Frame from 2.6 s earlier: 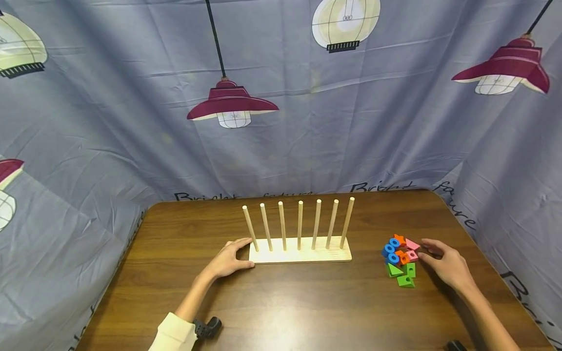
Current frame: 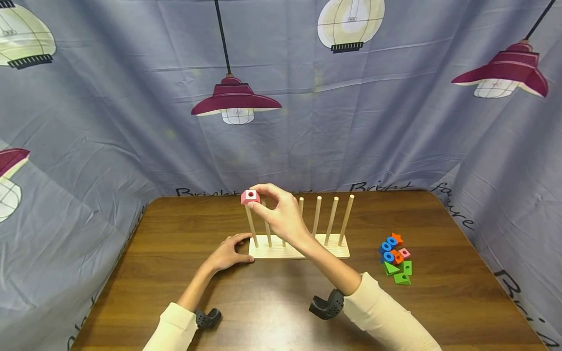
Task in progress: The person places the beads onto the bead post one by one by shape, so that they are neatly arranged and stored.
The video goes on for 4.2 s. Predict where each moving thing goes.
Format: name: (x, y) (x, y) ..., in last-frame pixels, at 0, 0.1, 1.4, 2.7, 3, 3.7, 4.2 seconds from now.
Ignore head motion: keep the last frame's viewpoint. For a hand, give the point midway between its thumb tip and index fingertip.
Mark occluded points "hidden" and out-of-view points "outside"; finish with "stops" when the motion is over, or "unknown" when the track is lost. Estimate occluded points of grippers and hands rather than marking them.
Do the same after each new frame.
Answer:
pink trapezoid bead: (250, 197) (247, 197) (248, 212) (257, 244) stops
right hand: (254, 198) (250, 198) (253, 215) (265, 244) (299, 251) (416, 248) (412, 253)

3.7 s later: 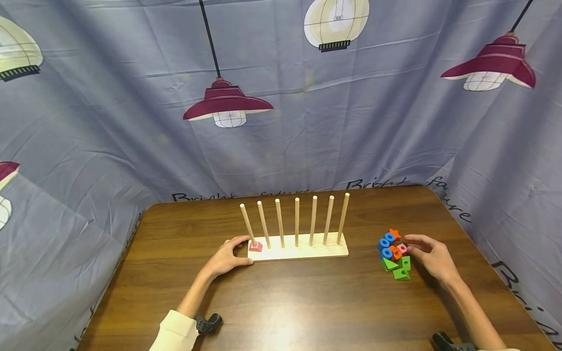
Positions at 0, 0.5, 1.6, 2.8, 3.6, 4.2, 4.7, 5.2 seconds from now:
pink trapezoid bead: (402, 249) (402, 248) (326, 199) (243, 210) (254, 243) stops
right hand: (413, 243) (409, 249) (336, 201) (249, 208) (260, 243) (292, 251) (391, 244) (391, 249)

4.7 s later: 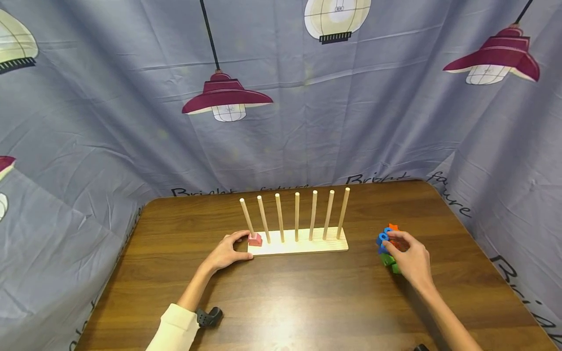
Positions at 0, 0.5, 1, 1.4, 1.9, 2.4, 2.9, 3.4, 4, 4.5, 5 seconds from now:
blue round bead: (386, 247) (386, 246) (386, 247) (373, 229) (316, 206) (266, 193) (257, 193) (260, 201) (266, 227) (268, 237) (268, 239)
right hand: (391, 239) (391, 244) (391, 246) (377, 228) (318, 207) (267, 194) (259, 194) (263, 202) (268, 228) (271, 237) (274, 237)

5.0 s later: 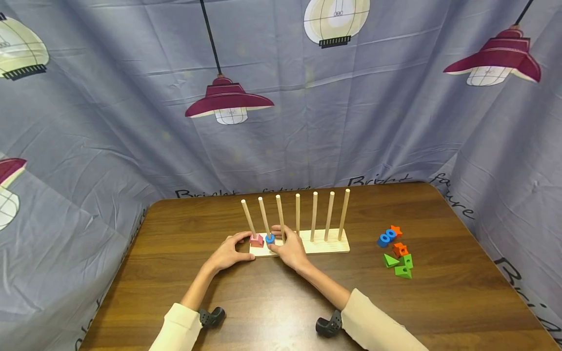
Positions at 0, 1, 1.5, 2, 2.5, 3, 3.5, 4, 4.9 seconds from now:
blue round bead: (390, 234) (390, 234) (390, 234) (391, 233) (395, 229) (393, 209) (345, 187) (276, 186) (260, 201)
right hand: (275, 238) (384, 234) (400, 233) (399, 234) (401, 230) (398, 210) (350, 189) (280, 189) (263, 202)

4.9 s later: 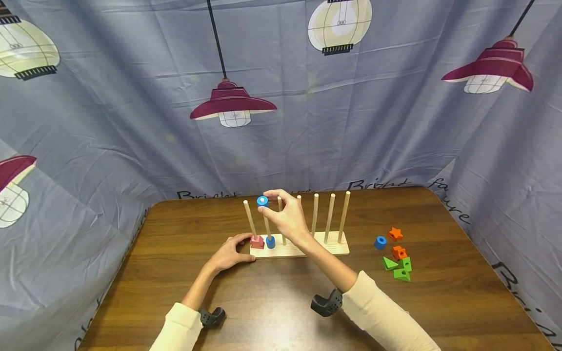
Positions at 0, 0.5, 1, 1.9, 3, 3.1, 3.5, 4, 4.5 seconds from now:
blue round bead: (263, 202) (268, 230) (270, 237) stops
blue round bead: (380, 243) (380, 243) (380, 243) (380, 243) (374, 224) (368, 220) (321, 214) (271, 198) (264, 192)
right hand: (266, 203) (271, 231) (280, 238) (381, 236) (379, 225) (371, 221) (324, 215) (275, 200) (266, 193)

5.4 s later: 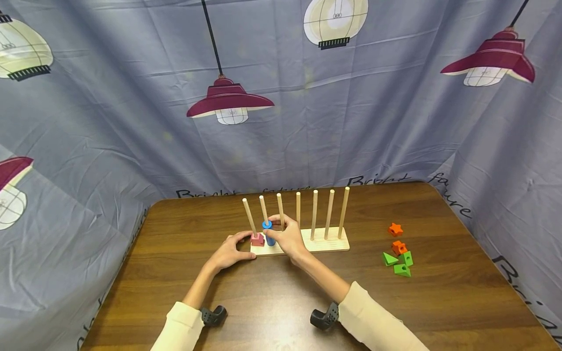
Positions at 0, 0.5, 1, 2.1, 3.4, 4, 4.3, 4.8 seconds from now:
orange star bead: (400, 248) (400, 248) (400, 248) (399, 240) (299, 191) (278, 195) (281, 214) (284, 236)
right hand: (270, 226) (286, 234) (347, 239) (402, 241) (303, 192) (282, 196) (286, 216) (289, 237)

